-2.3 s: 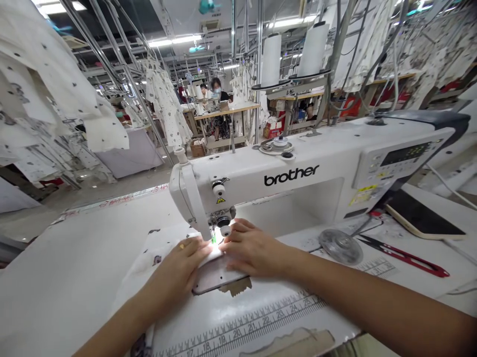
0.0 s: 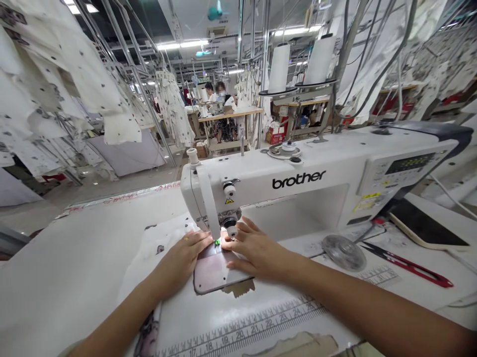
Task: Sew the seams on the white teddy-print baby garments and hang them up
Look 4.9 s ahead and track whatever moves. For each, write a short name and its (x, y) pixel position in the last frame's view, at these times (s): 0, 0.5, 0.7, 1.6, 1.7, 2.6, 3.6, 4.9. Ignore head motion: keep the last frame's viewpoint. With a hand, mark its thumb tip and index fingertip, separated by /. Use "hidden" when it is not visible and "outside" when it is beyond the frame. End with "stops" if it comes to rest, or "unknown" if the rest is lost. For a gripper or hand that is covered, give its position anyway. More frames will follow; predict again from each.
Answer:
small white teddy-print fabric piece: (155, 254) (151, 302) (151, 305) (145, 290) (145, 289) (147, 279) (149, 266) (164, 271)
left hand: (196, 248)/(216, 239) (169, 220)/(173, 214) (171, 233)/(174, 224) (207, 287)/(222, 268) (207, 287)/(222, 267) (205, 266)/(222, 251) (202, 259)/(224, 251) (155, 233)/(159, 230)
right hand: (227, 267)/(221, 252) (227, 261)/(221, 252) (226, 271)/(216, 260) (236, 323)/(243, 311) (232, 314)/(237, 305) (227, 275)/(225, 266) (227, 268)/(222, 255) (229, 249)/(228, 247)

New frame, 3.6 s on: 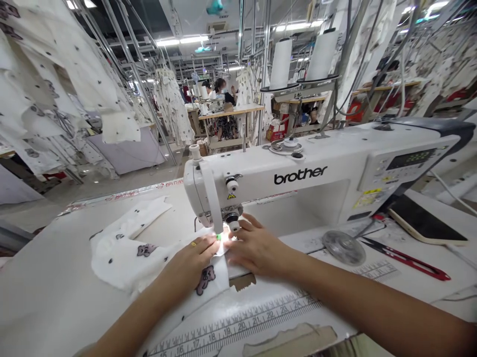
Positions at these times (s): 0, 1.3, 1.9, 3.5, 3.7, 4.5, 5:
small white teddy-print fabric piece: (153, 261) (167, 265) (171, 308) (203, 293) (200, 299) stops
large white teddy-print baby garment: hidden outside outside hidden outside (86, 355) outside
left hand: (204, 254)/(225, 246) (157, 229)/(161, 226) unknown
right hand: (229, 263)/(224, 250) (231, 245)/(230, 243) (226, 331)/(206, 303) (232, 267)/(223, 265) (236, 254)/(227, 255) outside/(150, 331) unknown

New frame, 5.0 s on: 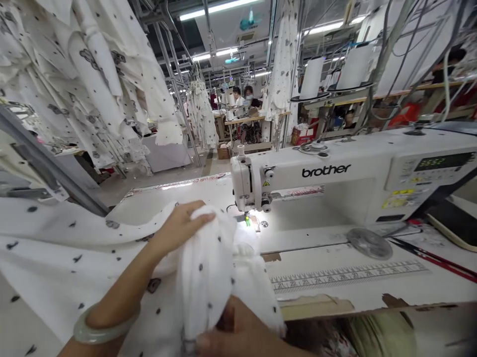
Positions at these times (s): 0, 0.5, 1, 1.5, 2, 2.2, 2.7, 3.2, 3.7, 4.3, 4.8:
large white teddy-print baby garment: (175, 288) (191, 277) (204, 270) (185, 246) (182, 250) (182, 251) (182, 250) (183, 248) (186, 254) (187, 254) (185, 243)
left hand: (214, 212)/(207, 222) (213, 224)/(216, 218) (242, 221)/(238, 225) (244, 227)/(241, 232) (244, 229)/(241, 235) (242, 228)/(241, 230) (241, 223)/(243, 226) (241, 222)/(241, 224) (250, 260)/(256, 260) (246, 256)/(260, 255) (249, 240)/(256, 233)
right hand: (207, 356)/(186, 307) (270, 273)/(255, 239) (258, 248)/(254, 244) (259, 248)/(256, 251) (259, 247)/(253, 239) (258, 247)/(253, 241) (259, 239)/(253, 233) (259, 240)/(254, 232) (272, 273)/(270, 253) (268, 281)/(273, 282) (264, 255)/(261, 256)

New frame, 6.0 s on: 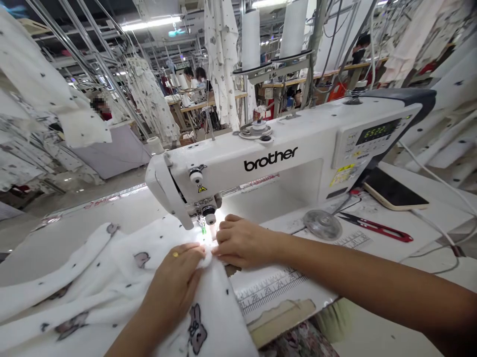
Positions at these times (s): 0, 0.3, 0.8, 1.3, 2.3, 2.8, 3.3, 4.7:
large white teddy-print baby garment: (119, 293) (117, 292) (119, 286) (117, 284) (118, 283) (115, 283) (117, 283) (119, 284)
left hand: (198, 264)/(209, 258) (197, 260)/(212, 253) (199, 256)/(212, 249) (194, 249)/(211, 238) (194, 251)/(210, 237) (193, 260)/(209, 246) (191, 261)/(208, 247) (192, 256)/(208, 244)
right hand: (219, 259)/(215, 257) (221, 261)/(221, 258) (218, 257)/(213, 252) (215, 249)/(210, 236) (214, 243)/(210, 238) (215, 249)/(207, 246) (213, 246)/(210, 242) (215, 243)/(210, 240)

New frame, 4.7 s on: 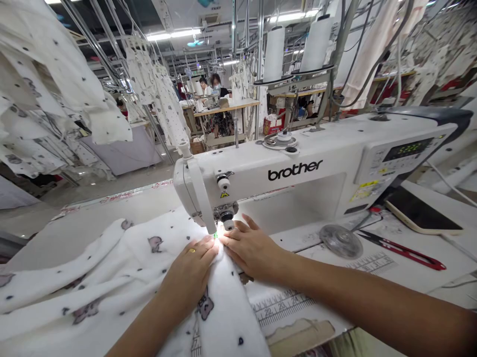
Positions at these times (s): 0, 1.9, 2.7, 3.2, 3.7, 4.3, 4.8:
large white teddy-print baby garment: (134, 281) (124, 332) (107, 356) outside outside (116, 347) (116, 333)
left hand: (204, 260)/(220, 249) (184, 276)/(195, 252) unknown

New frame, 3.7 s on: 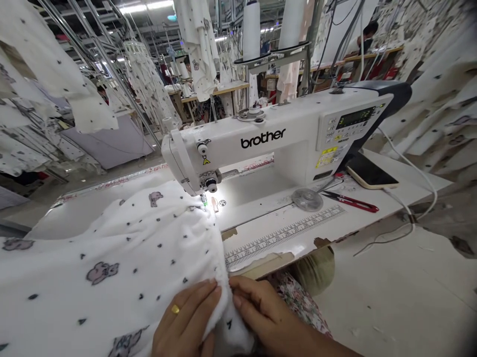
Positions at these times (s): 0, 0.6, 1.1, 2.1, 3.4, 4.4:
large white teddy-print baby garment: (127, 278) (132, 271) (130, 266) (147, 232) (138, 238) (145, 237)
right hand: (232, 301)/(216, 293) (237, 298)/(229, 306) (229, 288)/(229, 291) (231, 285)/(242, 278) (218, 253)/(226, 255) (220, 242)/(229, 249)

